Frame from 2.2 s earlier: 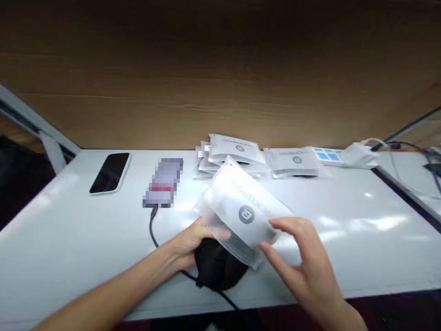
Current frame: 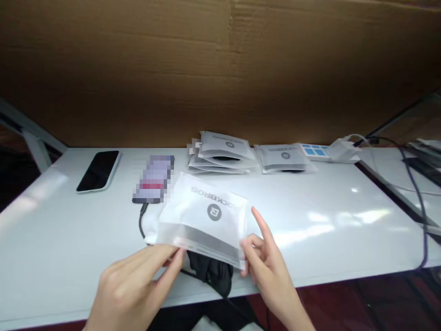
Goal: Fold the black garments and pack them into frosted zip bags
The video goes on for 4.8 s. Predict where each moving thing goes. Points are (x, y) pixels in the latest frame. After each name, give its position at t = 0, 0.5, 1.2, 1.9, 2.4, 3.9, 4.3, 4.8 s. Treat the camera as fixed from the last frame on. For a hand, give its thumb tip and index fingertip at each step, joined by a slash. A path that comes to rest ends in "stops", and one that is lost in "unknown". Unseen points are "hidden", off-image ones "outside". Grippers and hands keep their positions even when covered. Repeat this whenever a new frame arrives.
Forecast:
frosted zip bag with logo: (205, 221) (218, 226) (224, 211) (227, 208) (231, 214) (232, 239) (236, 233) (247, 229)
black garment: (210, 262) (199, 239) (206, 232) (205, 220) (212, 231) (217, 242) (227, 242) (227, 236)
left hand: (182, 260)/(183, 256) (182, 235)/(178, 237) (198, 233)/(188, 245) (212, 252)/(225, 243) (207, 241)/(210, 220) (203, 235)/(218, 228) (211, 229)/(218, 225) (222, 208)/(228, 212)
right hand: (244, 235)/(252, 210) (245, 246)/(247, 216) (225, 232)/(220, 234) (222, 229)/(217, 231) (224, 236)/(219, 241) (238, 241)/(224, 230) (236, 269)/(233, 231) (248, 269)/(244, 248)

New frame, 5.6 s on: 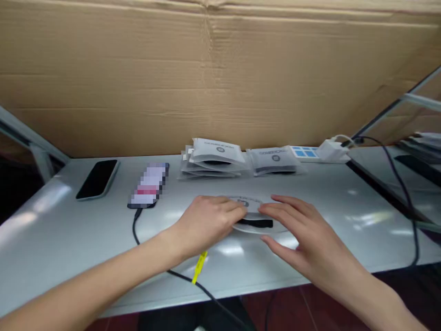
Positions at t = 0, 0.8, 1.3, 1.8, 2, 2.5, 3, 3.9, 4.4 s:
frosted zip bag with logo: (248, 212) (274, 151) stops
frosted zip bag with logo: (217, 151) (217, 151) (214, 151) (218, 229) (220, 231) (221, 234) (290, 219) stops
black garment: hidden hidden hidden (202, 223) (205, 223) (200, 228) (205, 224) (221, 223) (230, 228)
left hand: (232, 217)/(243, 216) (197, 215)/(205, 214) (187, 208)/(195, 209) (196, 213)/(198, 217) (201, 218)/(194, 227) (202, 223)/(188, 230) (196, 209)/(183, 222) (203, 234)/(205, 225) (204, 237)/(200, 240)
right hand: (266, 231)/(258, 212) (279, 167)/(272, 157) (232, 162)/(230, 160) (222, 202)/(230, 211) (238, 210)/(250, 226) (240, 217)/(249, 235) (297, 214)/(297, 207) (241, 237)/(240, 234) (263, 232)/(267, 220)

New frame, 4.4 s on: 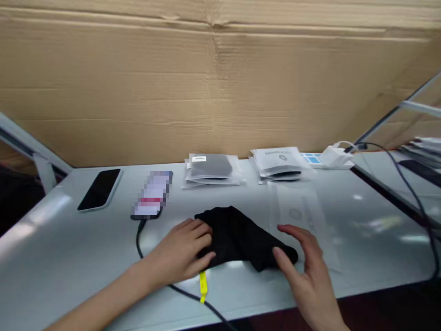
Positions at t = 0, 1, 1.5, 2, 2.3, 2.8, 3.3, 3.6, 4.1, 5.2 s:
black garment: (240, 239) (227, 225) (227, 224) (226, 244) (218, 243) (220, 231) (221, 241) (221, 241) (222, 218) (222, 228)
left hand: (212, 250)/(207, 253) (178, 242)/(187, 231) (181, 236)/(184, 234) (174, 296)/(179, 306) (180, 231)/(181, 226) (183, 180)/(180, 184) (170, 272)/(177, 253) (169, 274)/(175, 279) (172, 229)/(172, 218) (190, 233)/(196, 234)
right hand: (275, 244)/(278, 230) (314, 201)/(308, 190) (281, 214)/(276, 204) (267, 252)/(261, 257) (274, 216)/(268, 213) (265, 172)/(264, 178) (276, 250)/(271, 237) (269, 269)/(265, 275) (253, 205)/(252, 206) (255, 226)/(248, 226)

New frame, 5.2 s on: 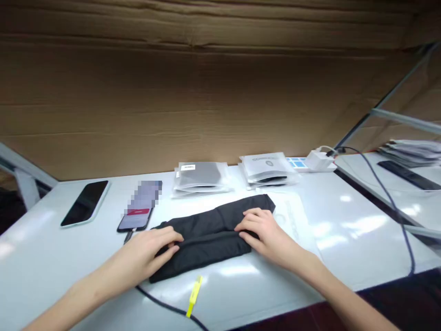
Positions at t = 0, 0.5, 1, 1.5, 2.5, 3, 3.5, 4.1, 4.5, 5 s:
frosted zip bag with logo: (293, 223) (293, 223) (293, 223) (299, 229) stops
black garment: (210, 236) (206, 239) (217, 230) (216, 228) (214, 228) (215, 229) (216, 226) (216, 227) (215, 227) (211, 229)
left hand: (176, 244)/(184, 245) (163, 254)/(161, 262) (221, 246)/(225, 218) (216, 239)/(222, 212) (216, 240)/(221, 212) (216, 239)/(220, 212) (216, 239)/(221, 212) (216, 239)/(220, 212) (214, 239)/(220, 213) (237, 248)/(243, 226)
right hand: (242, 233)/(235, 234) (243, 233)/(238, 224) (271, 212)/(268, 200) (289, 237)/(285, 216) (271, 203)/(263, 201) (268, 208)/(266, 210) (267, 216)/(262, 217) (271, 209)/(260, 207) (267, 220)/(259, 220) (257, 205)/(262, 204)

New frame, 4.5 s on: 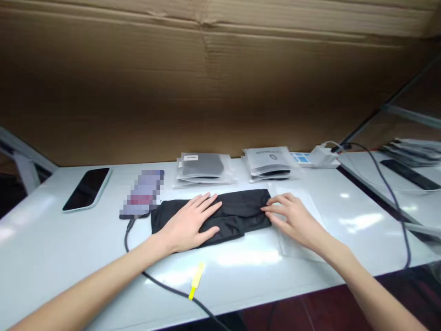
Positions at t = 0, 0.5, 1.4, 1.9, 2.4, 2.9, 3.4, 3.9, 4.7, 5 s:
frosted zip bag with logo: (300, 222) (300, 222) (300, 222) (300, 222) (300, 222) (300, 222) (300, 222) (300, 222) (296, 228) (276, 254)
black garment: (217, 217) (212, 219) (207, 220) (203, 219) (205, 222) (184, 218) (195, 230) (199, 235) (229, 254) (225, 264)
left hand: (217, 229)/(222, 203) (239, 238)/(245, 217) (225, 223)/(230, 219) (215, 225)/(222, 209) (175, 214)/(174, 217) (175, 211)/(174, 219) (189, 221)/(184, 212) (195, 223)/(196, 199) (225, 237)/(233, 224) (228, 243)/(240, 229)
right hand: (269, 212)/(261, 212) (259, 198)/(264, 197) (243, 208)/(244, 194) (242, 221)/(235, 216) (237, 210)/(244, 195) (186, 222)/(189, 193) (212, 215)/(215, 201) (212, 223)/(212, 219) (273, 203)/(280, 215) (253, 215)/(262, 235)

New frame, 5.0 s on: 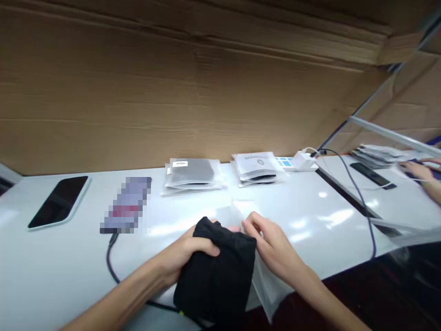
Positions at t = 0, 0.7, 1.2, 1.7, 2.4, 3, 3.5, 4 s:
frosted zip bag with logo: (265, 257) (251, 214) (231, 212) (222, 209) (229, 219) (239, 232) (226, 225) (220, 229)
black garment: (217, 273) (225, 294) (213, 283) (203, 278) (199, 283) (191, 295) (189, 304) (185, 300)
left hand: (220, 251)/(231, 235) (236, 251)/(249, 250) (229, 244)/(230, 224) (203, 227)/(211, 237) (211, 234)/(215, 233) (205, 236)/(211, 258) (211, 264)/(216, 223) (207, 243)/(213, 236)
right hand: (244, 221)/(252, 239) (222, 238)/(229, 255) (235, 257)/(231, 258) (239, 261)/(224, 252) (246, 268)/(234, 269) (249, 290)/(236, 293) (221, 253)/(223, 250) (215, 254)/(221, 269)

